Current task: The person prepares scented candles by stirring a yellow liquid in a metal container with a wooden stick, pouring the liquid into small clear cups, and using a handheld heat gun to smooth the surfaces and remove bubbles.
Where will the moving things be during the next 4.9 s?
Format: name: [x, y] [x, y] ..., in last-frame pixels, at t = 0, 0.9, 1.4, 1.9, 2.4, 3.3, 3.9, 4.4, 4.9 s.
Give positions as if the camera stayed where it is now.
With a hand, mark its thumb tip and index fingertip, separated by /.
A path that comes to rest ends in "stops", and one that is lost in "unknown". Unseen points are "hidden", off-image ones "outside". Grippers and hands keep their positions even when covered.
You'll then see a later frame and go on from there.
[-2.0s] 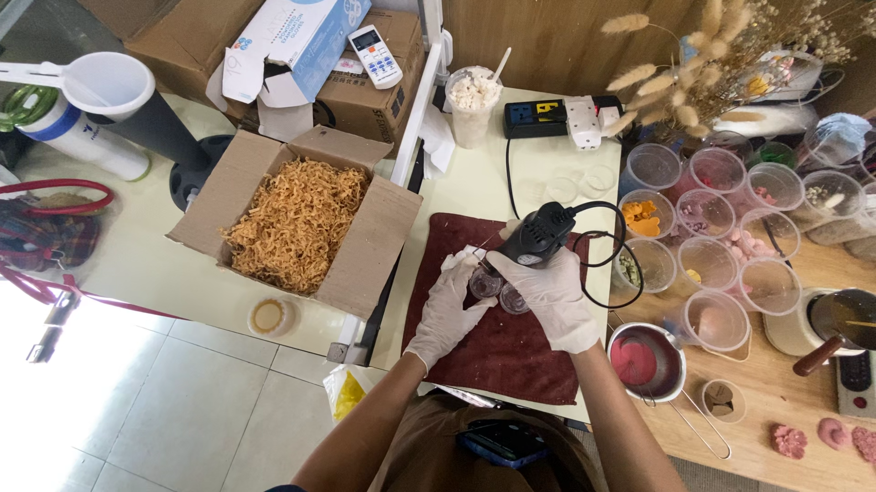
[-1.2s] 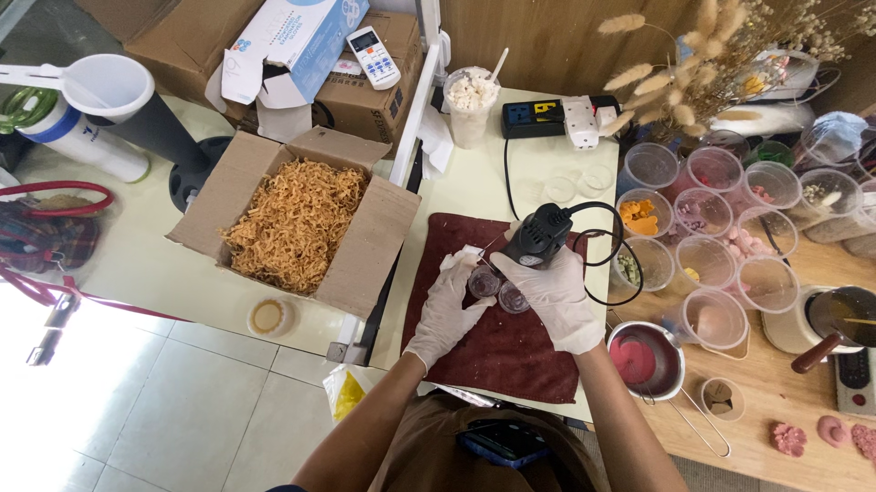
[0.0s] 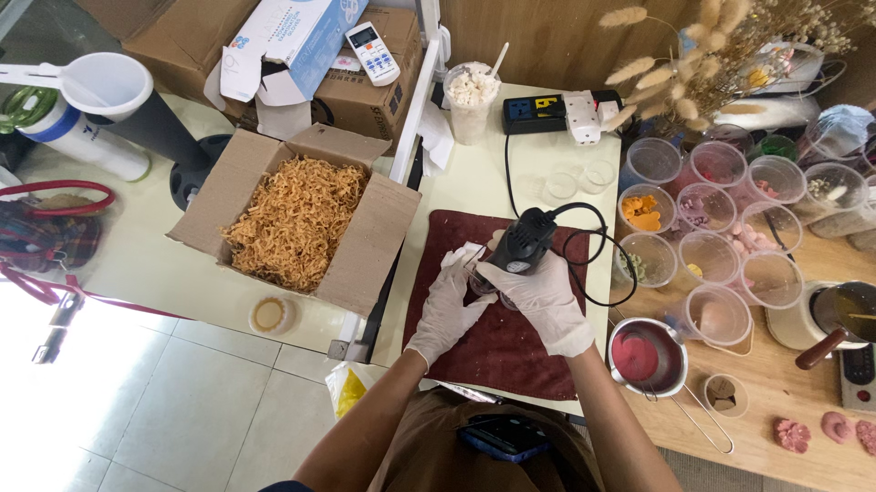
black handheld heat gun: [521, 245] [550, 248] [566, 256] [560, 258] [552, 248] stops
right hand: [483, 271]/[495, 244] [509, 272]/[525, 242] [518, 276]/[536, 246] [515, 271]/[533, 242] [506, 262]/[528, 235] stops

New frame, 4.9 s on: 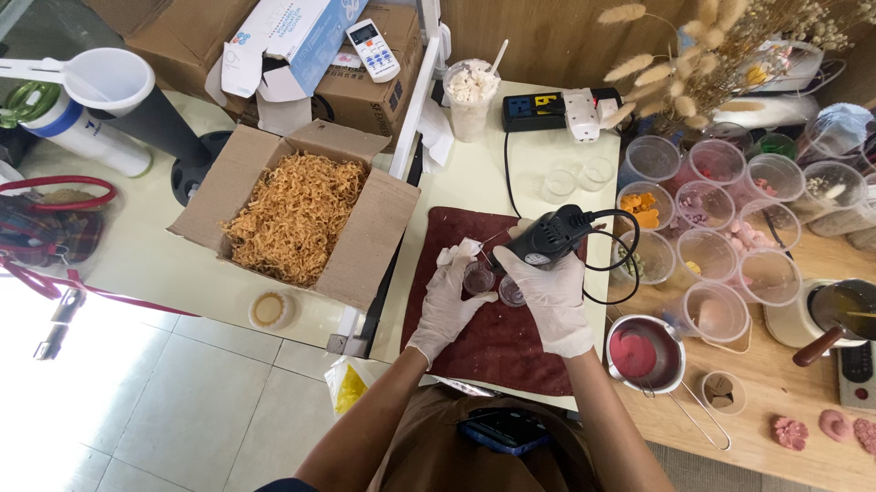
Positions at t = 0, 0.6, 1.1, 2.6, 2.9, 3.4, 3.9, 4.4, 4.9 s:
black handheld heat gun: [546, 239] [554, 243] [567, 250] [572, 243] [571, 242] [575, 247] [575, 246] [583, 243] [568, 242]
flat white tissue sheet: [435, 134] [435, 134] [428, 128] [446, 184] [456, 197] [465, 200] [466, 199] [460, 168] [442, 174]
small crumpled white tissue: [460, 250] [444, 237] [444, 237] [444, 237] [444, 237] [444, 237] [444, 237] [444, 237] [436, 247]
left hand: [496, 298]/[466, 250] [440, 188]/[435, 184] [426, 145]/[417, 148] [429, 199]/[418, 164] [441, 202]/[453, 180] [461, 206]/[458, 186] [430, 214]/[446, 191] [476, 174]/[457, 143] [444, 246]/[444, 223]
right hand: [500, 254]/[520, 228] [507, 257]/[525, 232] [518, 260]/[537, 235] [524, 253]/[544, 224] [522, 256]/[543, 225] [524, 257]/[544, 227] [525, 259]/[546, 229] [529, 258]/[551, 226] [518, 258]/[537, 228]

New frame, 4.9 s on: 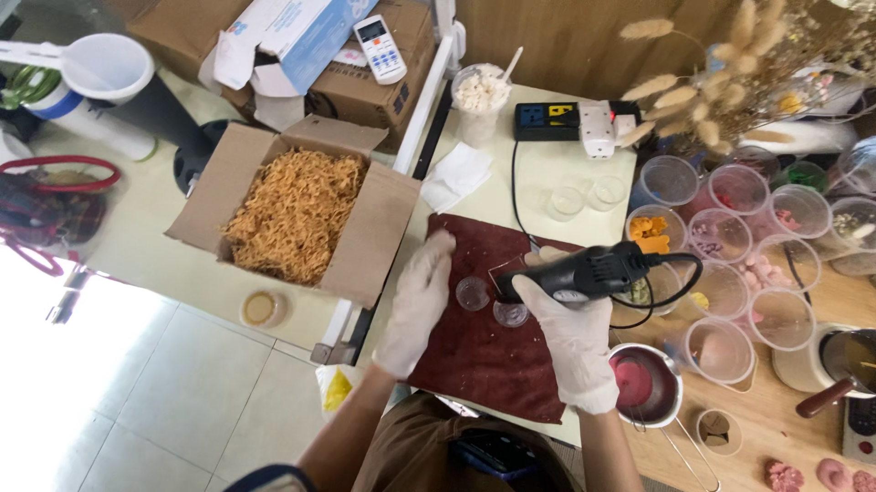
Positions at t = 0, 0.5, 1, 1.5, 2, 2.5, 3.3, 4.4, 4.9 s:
black handheld heat gun: [576, 273] [542, 271] [533, 267] [514, 259] [510, 256] [505, 258] [507, 258] [549, 273] [514, 265]
left hand: [446, 261]/[447, 237] [429, 277]/[428, 249] [446, 286]/[445, 253] [446, 289]/[445, 254] [445, 288]/[445, 254] [444, 288]/[444, 254] [444, 287]/[444, 254] [445, 287]/[448, 254] [436, 287]/[441, 265]
right hand: [521, 286]/[544, 254] [490, 285]/[513, 257] [491, 284]/[515, 255] [476, 282]/[498, 252] [468, 273]/[492, 245] [464, 275]/[487, 247] [466, 275]/[489, 248] [504, 286]/[523, 264] [474, 282]/[497, 253]

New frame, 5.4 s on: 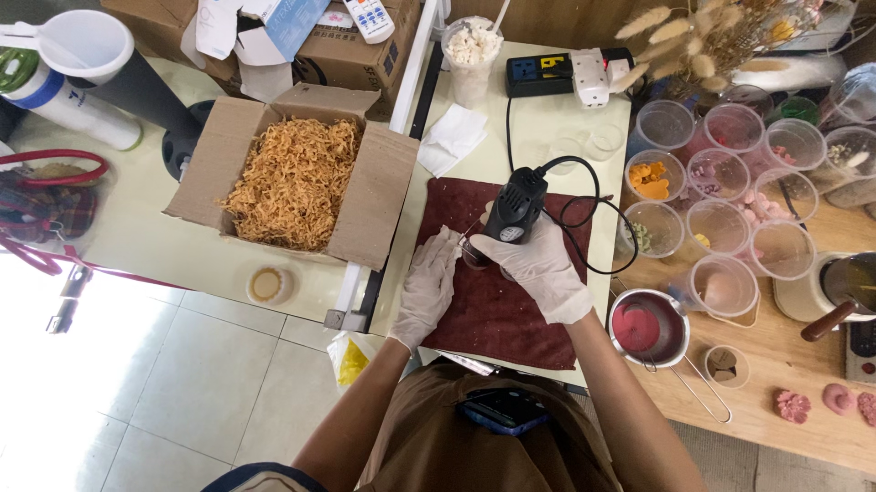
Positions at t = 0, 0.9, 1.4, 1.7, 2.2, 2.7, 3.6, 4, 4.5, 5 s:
black handheld heat gun: [511, 213] [577, 307] [588, 306] [600, 274] [596, 255] [593, 234] [571, 192] [538, 190] [525, 185] [530, 182]
left hand: [451, 261]/[454, 236] [463, 276]/[459, 234] [480, 274]/[506, 229] [480, 278]/[480, 201] [458, 272]/[443, 218] [465, 281]/[455, 242] stops
right hand: [477, 243]/[492, 214] [530, 306]/[553, 271] [543, 302]/[565, 276] [557, 271]/[585, 245] [546, 259]/[568, 232] [546, 240]/[568, 213] [523, 206]/[540, 184] [499, 211]/[513, 187] stops

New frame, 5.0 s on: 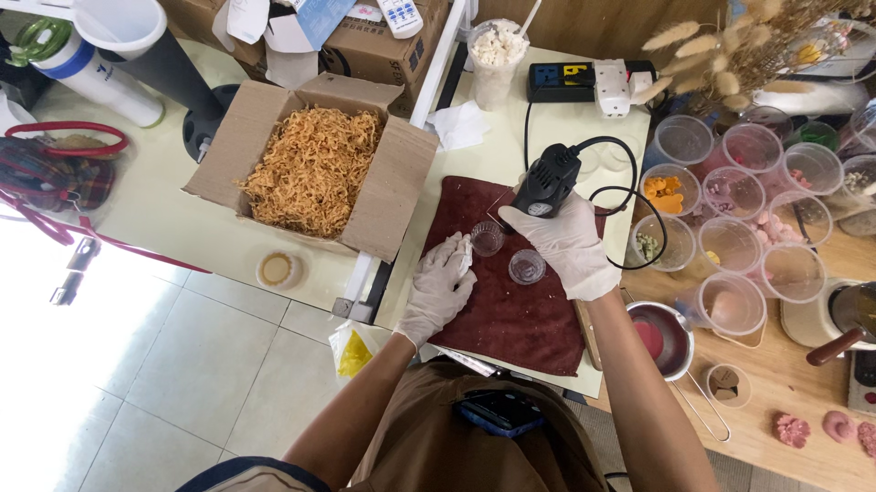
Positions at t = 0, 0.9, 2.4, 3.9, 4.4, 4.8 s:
black handheld heat gun: [543, 184] [515, 195] [590, 231] [553, 185] [544, 195] [542, 186]
right hand: [506, 213]/[522, 186] [482, 227]/[493, 201] [539, 238]/[561, 212] [510, 207]/[523, 190] [505, 230]/[515, 205] [500, 211]/[515, 186]

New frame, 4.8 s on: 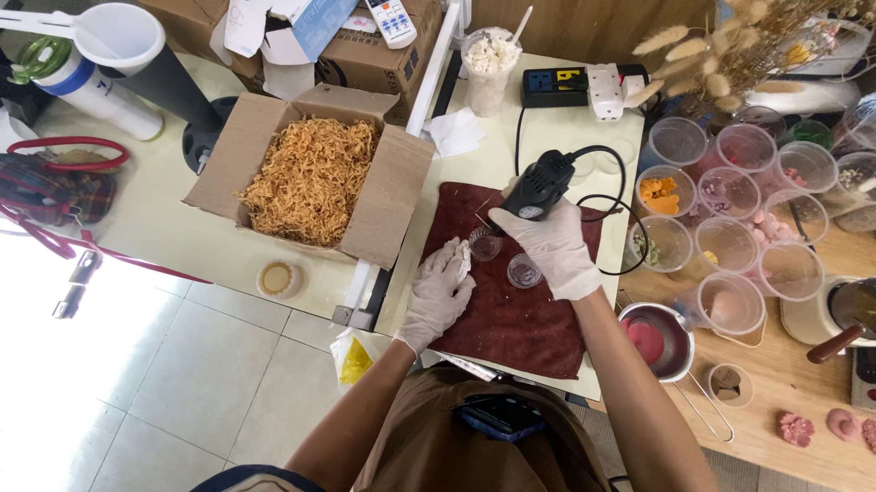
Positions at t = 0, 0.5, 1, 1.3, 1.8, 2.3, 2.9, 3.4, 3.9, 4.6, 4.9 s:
black handheld heat gun: [535, 190] [586, 214] [591, 228] [591, 227] [585, 231] [583, 230] [583, 230] [588, 229] [603, 234] [590, 232] [580, 234]
right hand: [495, 215]/[509, 190] [542, 236]/[552, 223] [547, 245]/[564, 220] [545, 245]/[563, 221] [542, 253]/[559, 226] [541, 257]/[555, 232] [540, 259]/[552, 238] [543, 250]/[560, 224] [557, 249]/[574, 225] [546, 250]/[564, 224] [539, 255]/[567, 222]

